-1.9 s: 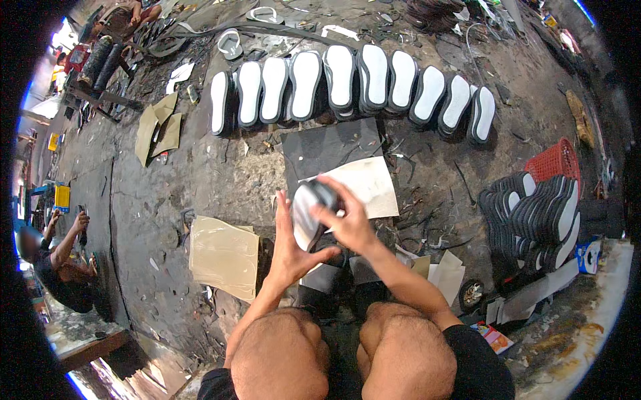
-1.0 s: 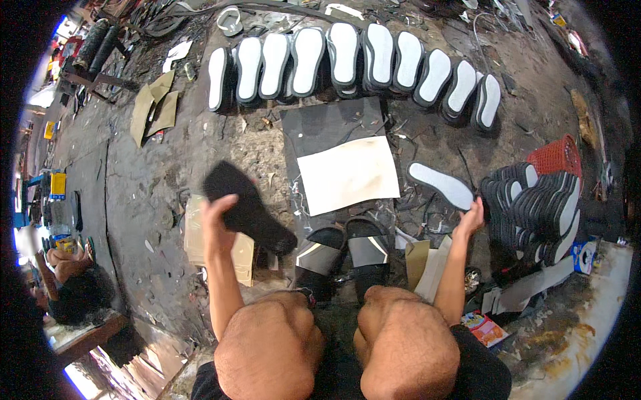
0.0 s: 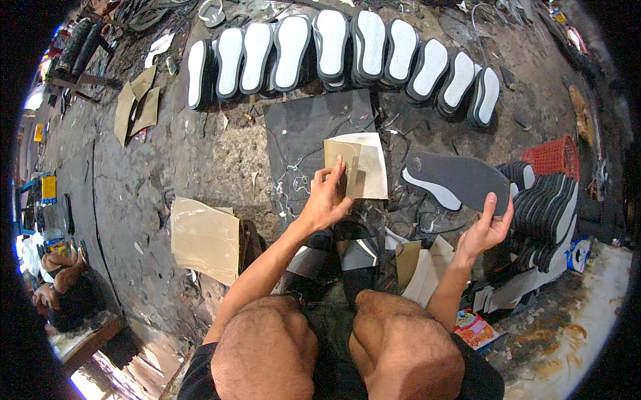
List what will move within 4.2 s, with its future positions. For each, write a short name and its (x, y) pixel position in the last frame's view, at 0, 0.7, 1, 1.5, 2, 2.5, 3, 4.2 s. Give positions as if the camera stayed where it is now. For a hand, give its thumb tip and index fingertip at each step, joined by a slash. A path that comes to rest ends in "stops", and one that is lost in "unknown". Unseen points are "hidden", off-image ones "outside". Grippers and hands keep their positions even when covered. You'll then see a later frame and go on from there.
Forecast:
black sole with white insert: (459, 179) (364, 162) (330, 174) (330, 171) (338, 169) (340, 177) hidden (341, 190)
tan sheet with white backing: (357, 167) (322, 189) (322, 189) (322, 189) (328, 189) (345, 183) (307, 134) (321, 167)
left hand: (351, 199)/(339, 155) (281, 164)/(266, 153) (284, 178)/(279, 173) (286, 175)/(279, 170) (311, 179)/(314, 160) (318, 211)/(312, 185) (292, 186)/(284, 167) (313, 218)/(319, 190)
right hand: (492, 196)/(504, 189) (401, 163)/(412, 145) (369, 177)/(379, 158) (368, 173)/(377, 159) (364, 173)/(374, 159) (331, 185)/(349, 179) (340, 160)/(342, 137) (400, 181)/(414, 148)

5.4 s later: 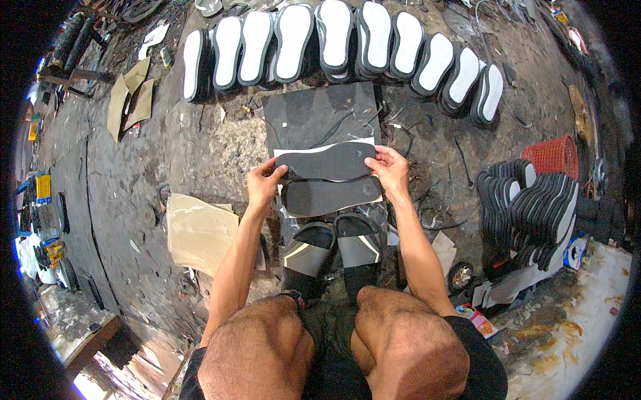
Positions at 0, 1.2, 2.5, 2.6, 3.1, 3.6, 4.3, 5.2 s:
tan sheet with white backing: (329, 179) (285, 203) (320, 217) (313, 227) (157, 105) (141, 88) stops
left hand: (286, 167)/(278, 158) (230, 102)/(252, 127) (291, 182)/(303, 184) (286, 172)/(298, 166) (92, 168)/(101, 158) (223, 251)/(208, 250) (228, 260)/(212, 259) (188, 235)/(180, 239)
right hand: (366, 160)/(373, 146) (296, 166)/(299, 123) (333, 175)/(326, 161) (320, 184)/(316, 172) (304, 176)/(308, 148) (254, 241)/(244, 236) (236, 252)/(236, 250) (235, 264)/(229, 249)

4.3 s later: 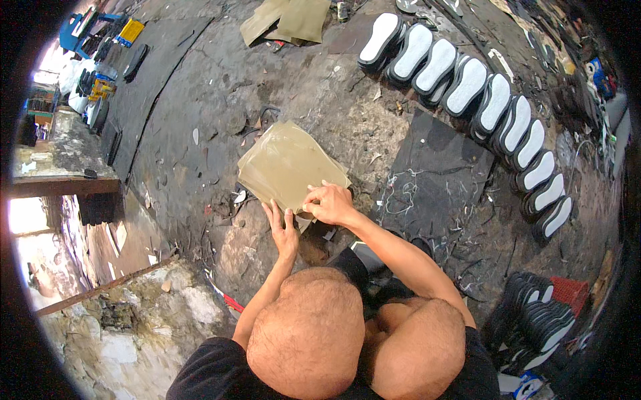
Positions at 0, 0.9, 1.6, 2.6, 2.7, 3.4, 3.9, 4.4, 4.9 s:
tan sheet with white backing: (291, 168) (294, 176) (297, 171) (443, 193) (440, 191) (468, 196) stops
black sole with white insert: hidden hidden hidden hidden hidden hidden hidden (447, 61) (422, 187)
black sole with white insert: (466, 87) (466, 87) (466, 87) (466, 87) (466, 87) (469, 84) (462, 77) (458, 65) (424, 181)
left hand: (289, 211)/(272, 200) (263, 165)/(251, 163) (300, 201)/(296, 186) (407, 125)/(406, 108) (435, 123)/(436, 92) (454, 120)/(444, 73) (444, 104)/(436, 64) (452, 67)/(447, 70) (383, 222)/(380, 180)
right hand: (308, 210)/(306, 207) (299, 219)/(303, 203) (280, 170)/(297, 189) (458, 209)/(477, 203) (451, 210)/(464, 201) (470, 124)/(474, 114) (460, 121)/(462, 103) (454, 119)/(456, 109) (465, 172)/(454, 160)

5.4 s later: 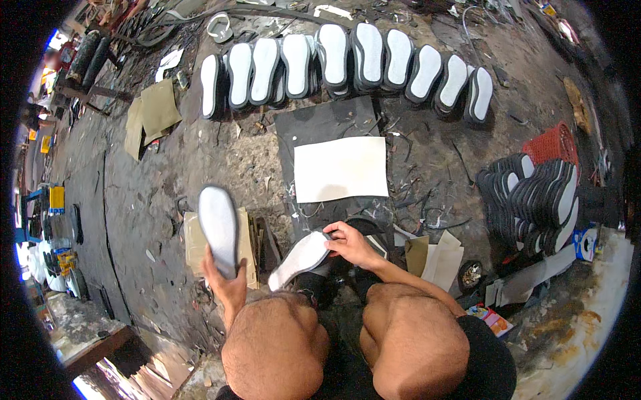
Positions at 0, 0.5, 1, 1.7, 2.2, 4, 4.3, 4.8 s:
tan sheet with white backing: (340, 169) (336, 171) (360, 163) (330, 180) (330, 180) (351, 136) (319, 126) (328, 123)
black sole with white insert: (218, 230) (431, 155) (447, 167) (359, 165) (335, 173) hidden hidden hidden
black sole with white insert: (301, 260) (300, 236) stops
left hand: (243, 262)/(209, 245) (306, 182)/(284, 163) (358, 197)/(350, 171) (287, 162)/(278, 155) (294, 171)/(285, 168) (332, 206)/(324, 174) (312, 185)/(299, 171) (308, 180)/(312, 166)
right hand: (325, 244)/(326, 230) (469, 165)/(478, 154) (482, 180)/(492, 174) (399, 155)/(401, 144) (367, 157)/(370, 149) (346, 164)/(363, 159) (342, 143)/(347, 127) (350, 162)/(349, 146)

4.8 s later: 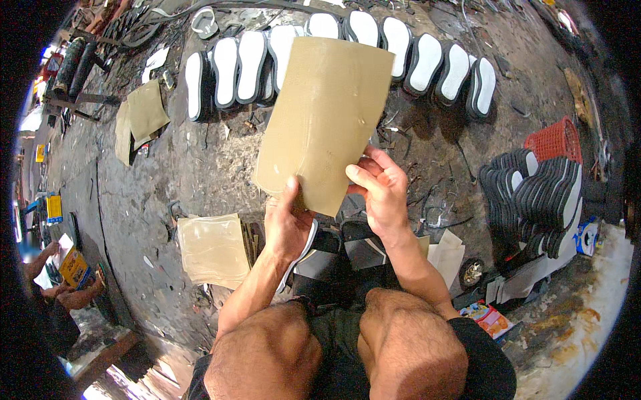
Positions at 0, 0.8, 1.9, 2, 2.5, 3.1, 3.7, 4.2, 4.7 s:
tan sheet with white backing: (324, 122) (328, 154) (331, 171) (331, 171) (331, 171) (327, 172) (296, 234) (321, 223) (321, 219)
black sole with white insert: hidden (319, 172) (332, 185) (332, 185) (332, 185) (329, 189) hidden hidden hidden
black sole with white insert: (306, 247) (306, 247) (330, 152) (331, 152) (330, 152) (330, 156) (265, 177) (305, 176) hidden
left hand: (303, 188)/(308, 170) (326, 244)/(303, 190) (291, 157)/(286, 149) (292, 157)/(285, 149) (292, 156)/(284, 149) (286, 163)/(281, 154) (225, 130)/(254, 139) (298, 218)/(289, 189) (297, 194)/(301, 194)
right hand: (350, 167)/(349, 148) (337, 192)/(349, 161) (370, 149)/(376, 134) (370, 150)/(375, 135) (367, 148)/(373, 135) (371, 161)/(381, 154) (297, 192)/(300, 171) (330, 199)/(329, 192) (334, 182)/(343, 155)

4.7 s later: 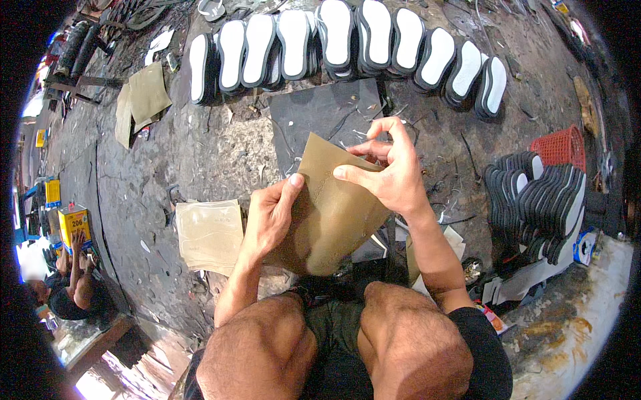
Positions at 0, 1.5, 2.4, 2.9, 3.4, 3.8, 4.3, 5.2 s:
tan sheet with white backing: (325, 208) (153, 78) stops
tan sheet with white backing: (209, 236) (209, 236) (200, 247) (250, 200) (341, 173) stops
stack of tan sheets: (211, 238) (211, 238) (208, 248) (215, 247) (230, 240) (219, 241) stops
black sole with white insert: (335, 33) (335, 33) (335, 33) (335, 33) (335, 33) (335, 33) (339, 27) (305, 194)
left hand: (303, 182)/(307, 182) (160, 213)/(162, 212) (189, 272)/(162, 261) (201, 271)/(179, 264) (220, 246)/(201, 238) (295, 104)/(290, 88) (334, 80)/(328, 66) (294, 217)/(284, 197)
right hand: (342, 172)/(353, 145) (302, 188)/(298, 167) (195, 269)/(194, 259) (294, 178)/(298, 175) (399, 188)/(398, 185) (339, 74)/(360, 48) (326, 59)/(359, 31) (318, 243)/(323, 200)

